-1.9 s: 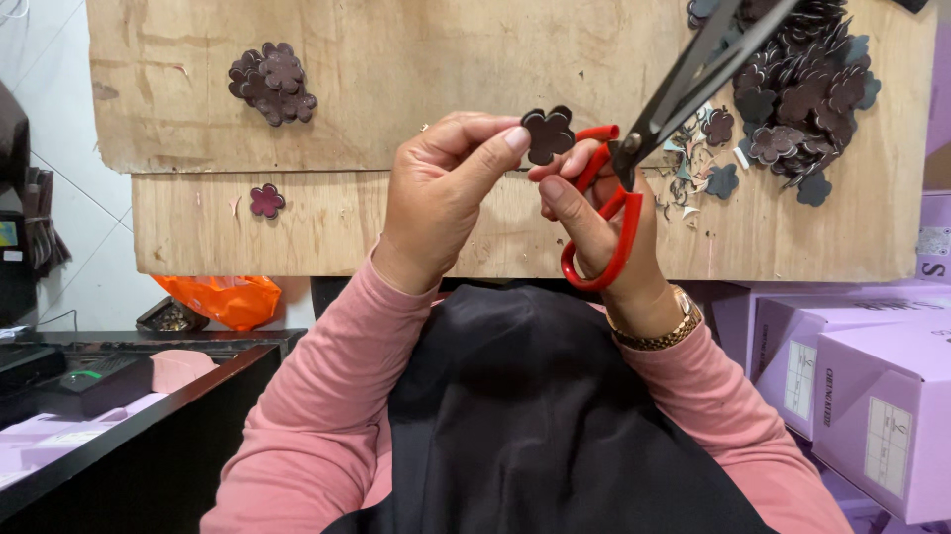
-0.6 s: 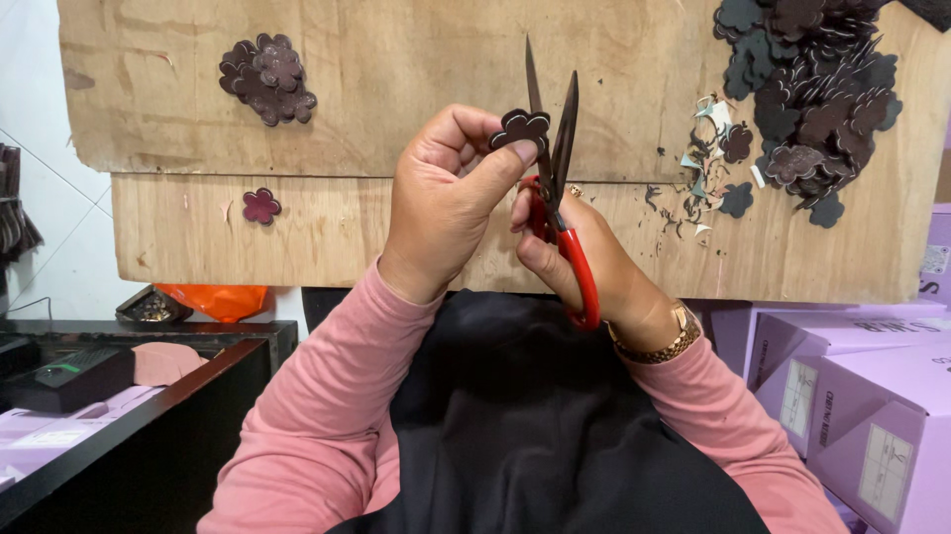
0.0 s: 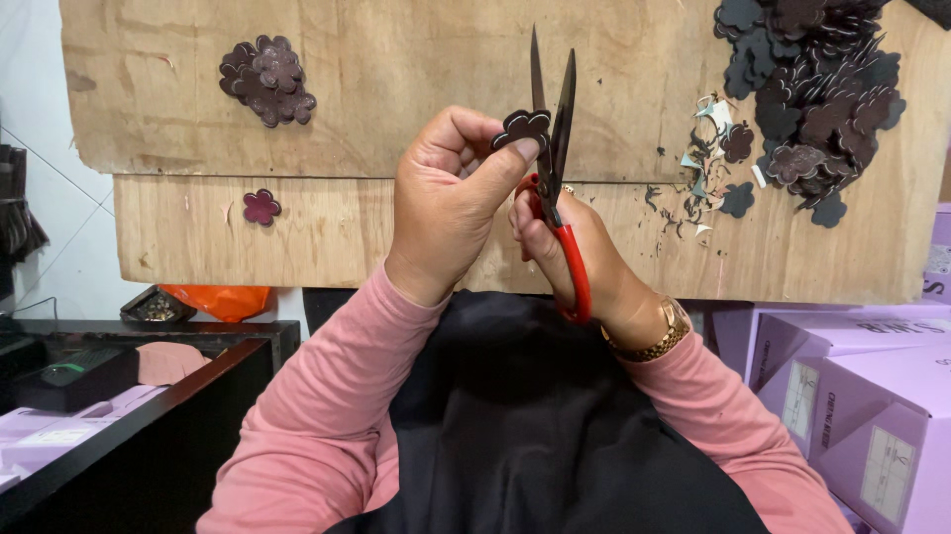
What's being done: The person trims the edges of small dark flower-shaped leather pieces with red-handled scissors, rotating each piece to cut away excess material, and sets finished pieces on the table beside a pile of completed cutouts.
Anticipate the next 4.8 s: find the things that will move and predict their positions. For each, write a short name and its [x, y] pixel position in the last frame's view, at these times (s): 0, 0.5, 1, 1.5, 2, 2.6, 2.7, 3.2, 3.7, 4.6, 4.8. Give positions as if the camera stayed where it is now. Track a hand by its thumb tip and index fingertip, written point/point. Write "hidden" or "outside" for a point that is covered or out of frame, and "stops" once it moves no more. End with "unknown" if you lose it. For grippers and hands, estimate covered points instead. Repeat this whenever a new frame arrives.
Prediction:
red-handled scissors: [550, 200] [547, 197] [545, 201] [543, 196] [541, 195] [541, 193] [542, 192] [542, 190] [623, 160] [675, 151] [663, 151]
left hand: [522, 148]/[507, 142] [521, 146]/[506, 140] [516, 144]/[507, 132] [514, 141]/[504, 111] [510, 140]/[492, 120] [507, 143]/[498, 126] [508, 145]/[499, 131] [512, 147]/[503, 133] [503, 137]/[504, 124] [525, 150]/[520, 141] [521, 150]/[518, 140]
right hand: [528, 228]/[518, 227] [532, 227]/[519, 228] [529, 231]/[525, 231] [529, 232]/[526, 237] [525, 232]/[524, 237] [530, 234]/[526, 232] [531, 239]/[525, 231] [533, 233]/[524, 228] [559, 195]/[555, 185] [579, 166]/[603, 159] [572, 171]/[596, 161]

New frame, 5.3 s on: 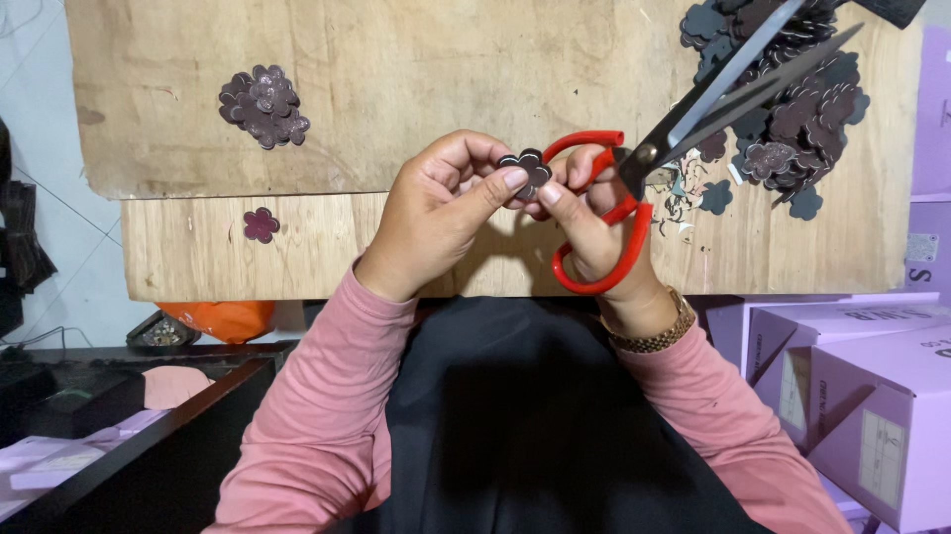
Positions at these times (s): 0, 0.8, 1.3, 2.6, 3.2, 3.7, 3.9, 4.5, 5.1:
red-handled scissors: [643, 159] [540, 206] [535, 208] [533, 202] [530, 200] [533, 196] [529, 197] stops
dark flower-shaped leather piece: [525, 174] [498, 147] [505, 152] [508, 152] [496, 145] [499, 140] [502, 127] [504, 131] [495, 133]
left hand: [513, 175]/[516, 165] [494, 151]/[481, 146] [507, 156]/[486, 156] [508, 159]/[491, 158] [500, 151]/[487, 134] [501, 149]/[478, 148] [497, 152]/[490, 128] stops
right hand: [551, 187]/[572, 178] [502, 255]/[496, 231] [501, 250]/[502, 231] [514, 229]/[509, 239] [512, 229]/[510, 241] [514, 227]/[508, 239] [510, 230]/[506, 242] [513, 234]/[510, 241] [516, 236]/[512, 245]

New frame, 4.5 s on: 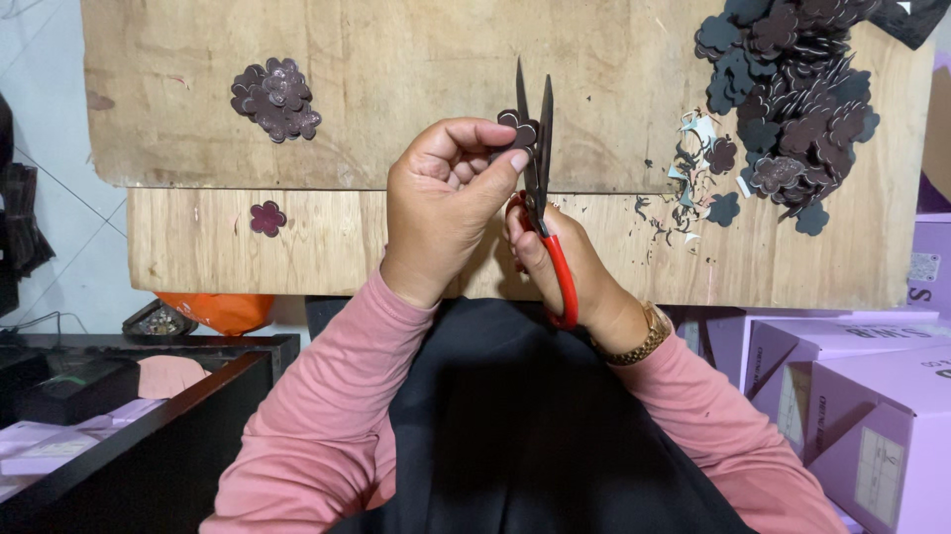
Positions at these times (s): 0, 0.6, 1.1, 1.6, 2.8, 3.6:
dark flower-shaped leather piece: [516, 135] [507, 136] [504, 141] [500, 149] [525, 155] [519, 149]
left hand: [514, 158]/[506, 133] [508, 158]/[500, 129] [506, 162]/[498, 129] [507, 170]/[499, 124] [519, 169]/[493, 127] [511, 162]/[488, 115]

